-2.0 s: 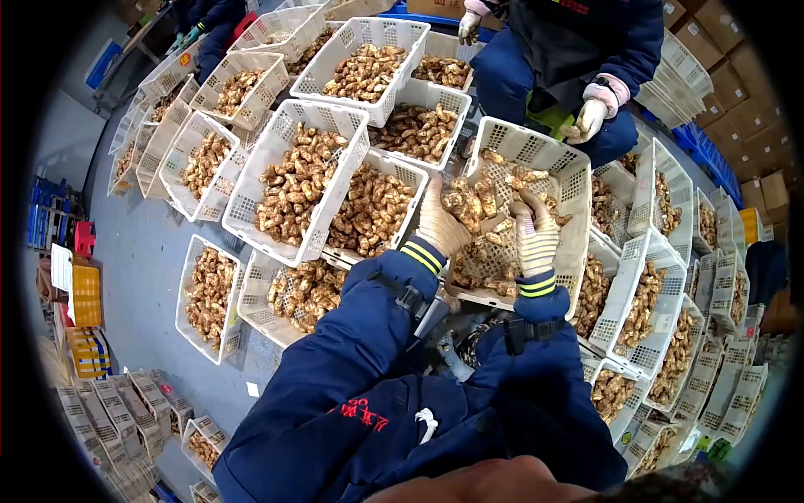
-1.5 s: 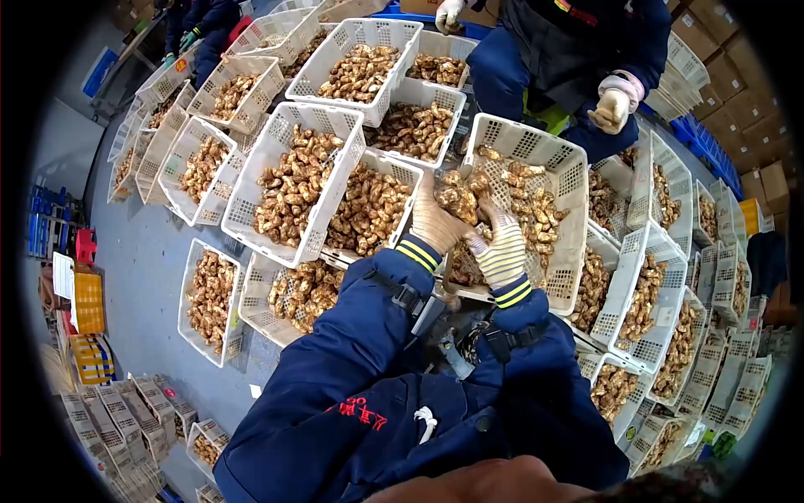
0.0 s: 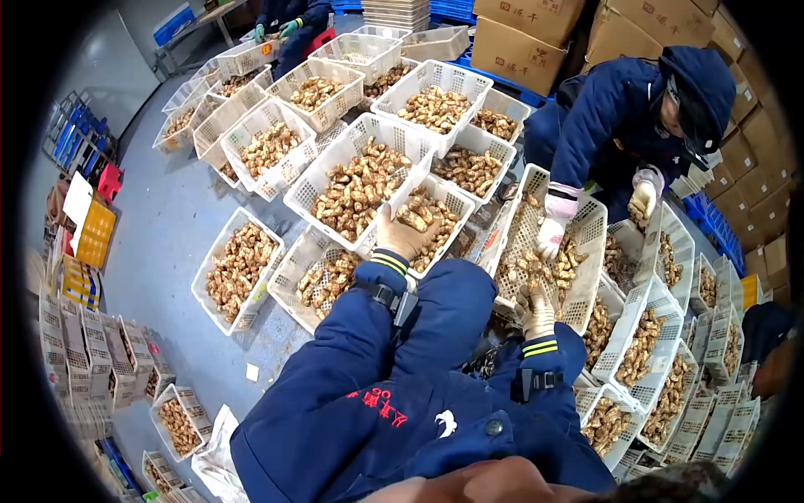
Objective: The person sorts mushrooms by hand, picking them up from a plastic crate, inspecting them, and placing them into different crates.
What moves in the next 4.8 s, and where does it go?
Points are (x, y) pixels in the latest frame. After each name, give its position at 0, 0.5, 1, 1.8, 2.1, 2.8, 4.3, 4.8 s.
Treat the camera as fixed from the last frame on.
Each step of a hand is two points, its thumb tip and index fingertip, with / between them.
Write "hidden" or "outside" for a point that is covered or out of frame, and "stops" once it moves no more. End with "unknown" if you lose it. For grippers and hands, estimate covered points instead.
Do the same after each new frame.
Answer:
handful of brown mushrooms: (415, 216) (384, 194) hidden hidden hidden hidden hidden hidden
thick brown mushroom: (531, 274) (542, 291) (544, 293) (539, 293) (539, 292) (553, 287) (546, 284) (543, 294)
left hand: (394, 203)/(415, 200) (383, 188)/(393, 191) (531, 277)/(531, 269) (534, 300)/(536, 264) (533, 294)/(533, 271) (539, 304)/(548, 293) (512, 270)/(522, 277) (528, 281)/(535, 281)
right hand: (537, 289)/(532, 284) (540, 295)/(543, 286) (545, 306)/(559, 289) (543, 305)/(553, 287) (543, 304)/(557, 284) (553, 296)/(537, 280) (553, 290)/(549, 281) (558, 291)/(535, 288)

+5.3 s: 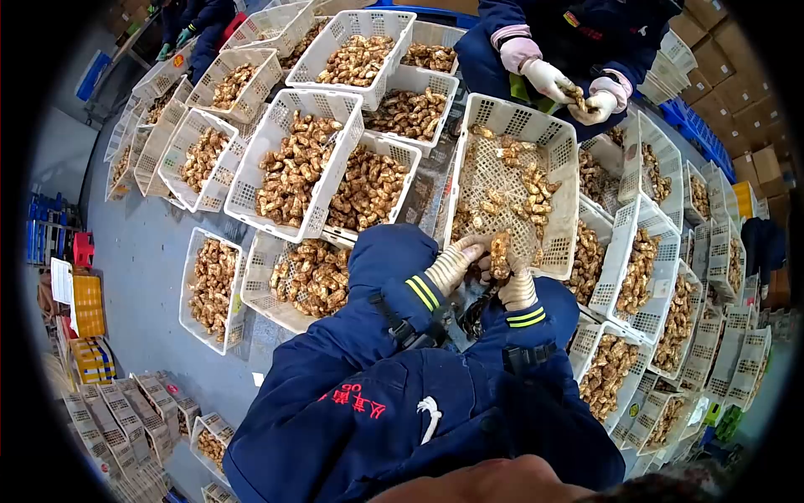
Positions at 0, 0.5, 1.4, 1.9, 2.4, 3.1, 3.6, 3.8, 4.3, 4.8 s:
thick brown mushroom: (500, 254) (498, 254) (484, 251) (501, 248) (500, 252) (499, 253) (499, 252) (499, 251) (496, 248) (492, 244)
left hand: (482, 244)/(492, 239) (487, 249)/(491, 243) (480, 242)/(479, 235) (480, 238)/(479, 228) (483, 243)/(488, 231) (495, 256)/(497, 230) (491, 264)/(495, 234) (491, 264)/(496, 232) (491, 258)/(491, 233) (487, 243)/(488, 231)
right hand: (515, 249)/(490, 246) (510, 250)/(488, 248) (489, 259)/(501, 234) (512, 248)/(496, 239) (516, 246)/(491, 244) (533, 236)/(498, 248) (526, 237)/(497, 248) (525, 236)/(498, 247) (530, 235)/(500, 246) (517, 241)/(507, 226)

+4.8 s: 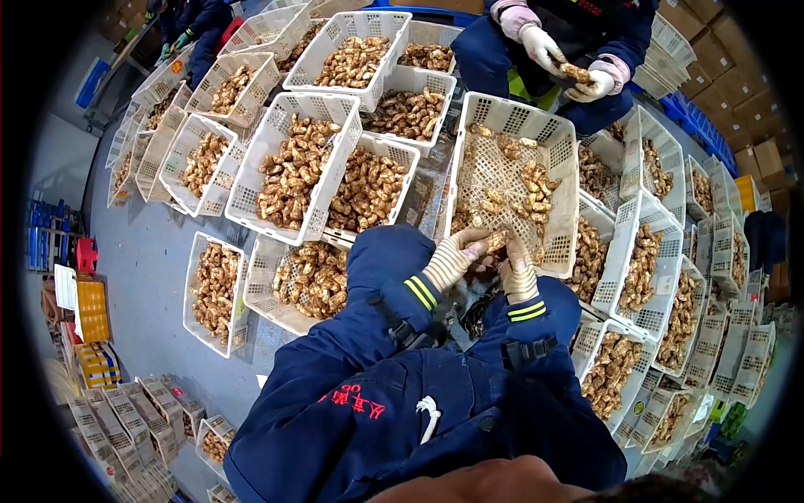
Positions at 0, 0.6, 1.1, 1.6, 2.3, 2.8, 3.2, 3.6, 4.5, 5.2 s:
thick brown mushroom: (490, 244) (489, 244) (488, 246) (494, 247) (488, 246) (500, 242) (504, 243) (516, 234) (533, 180) (532, 172)
left hand: (485, 243)/(486, 231) (487, 255)/(484, 226) (483, 256)/(481, 219) (487, 257)/(487, 230) (483, 257)/(483, 238) (478, 245)/(478, 233) (481, 248)/(481, 237) (482, 254)/(485, 244) (502, 186)/(502, 181) (508, 187)/(507, 182)
right hand: (515, 240)/(505, 225) (501, 246)/(497, 228) (506, 242)/(501, 231) (502, 244)/(507, 231) (496, 245)/(488, 241) (511, 239)/(496, 235) (516, 236)/(495, 232) (524, 225)/(511, 232) (528, 184)/(542, 179) (538, 169)/(535, 164)

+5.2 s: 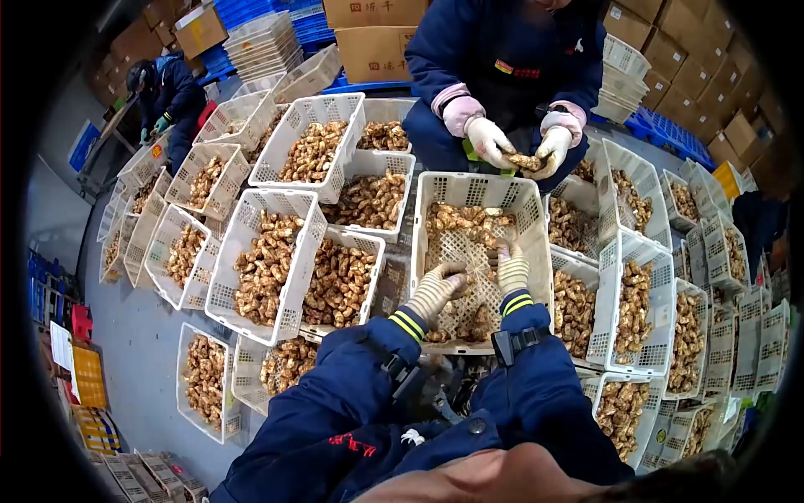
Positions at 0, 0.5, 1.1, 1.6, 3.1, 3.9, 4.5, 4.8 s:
left hand: (464, 275)/(465, 268) (462, 276)/(462, 266) (452, 265)/(445, 250) (456, 269)/(451, 256) (468, 280)/(466, 271) (465, 283)/(460, 269) (467, 279)/(459, 263) (466, 280)/(456, 262)
right hand: (499, 244)/(497, 239) (507, 245)/(508, 242) (502, 244)/(501, 239) (502, 247)/(503, 240) (486, 256)/(483, 252) (449, 296)/(452, 294) (510, 251)/(516, 249) (599, 248)/(605, 250)

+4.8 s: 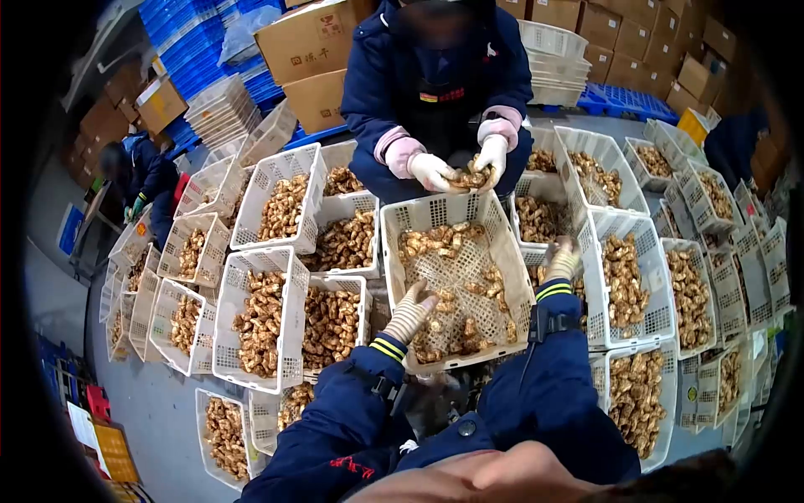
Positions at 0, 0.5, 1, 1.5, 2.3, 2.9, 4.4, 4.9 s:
brown and cream mushroom: hidden hidden hidden hidden hidden hidden (456, 310) (423, 290)
left hand: (436, 297)/(425, 282) (439, 299)/(431, 285) (438, 300)/(433, 285) (434, 303)/(428, 288) (437, 303)/(432, 290) (435, 301)/(429, 287) (387, 276)/(383, 265) (404, 282)/(408, 274)
right hand: (564, 234)/(572, 234) (507, 237)/(506, 232) (469, 267)/(470, 261) (434, 295)/(434, 288) (446, 302)/(439, 292) (444, 300)/(441, 290) (448, 314)/(461, 305) (431, 284)/(426, 277)

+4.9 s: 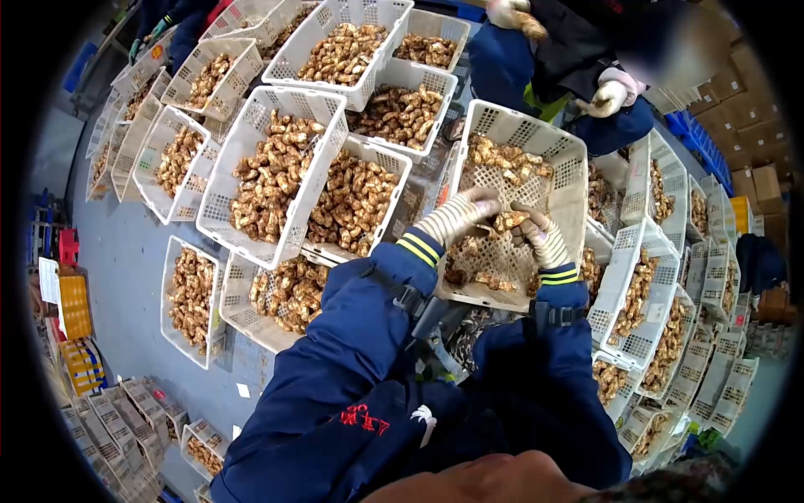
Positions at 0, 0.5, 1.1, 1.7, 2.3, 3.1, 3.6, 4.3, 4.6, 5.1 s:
brown and cream mushroom: (507, 221) (505, 214) (504, 209) (490, 207) (486, 201) (488, 194) (487, 194) (487, 196) (490, 202) (463, 200)
small brown mushroom: hidden hidden hidden hidden hidden (529, 239) (528, 242) (649, 274) hidden hidden
left hand: (498, 205)/(496, 194) (504, 224)/(503, 189) (501, 218)/(499, 190) (494, 216)/(492, 191) (489, 207)/(483, 181) (492, 199)/(485, 179) (490, 199)/(483, 179) (497, 198)/(488, 185) (492, 182)/(493, 190) (465, 164)/(477, 174)
right hand: (523, 221)/(514, 207) (523, 216)/(511, 206) (514, 220)/(516, 202) (494, 244)/(499, 223) (484, 281)/(494, 268) (523, 246)/(525, 228) (525, 243)/(531, 231) (657, 275)/(648, 263) (529, 261)/(531, 255) (493, 246)/(494, 237)

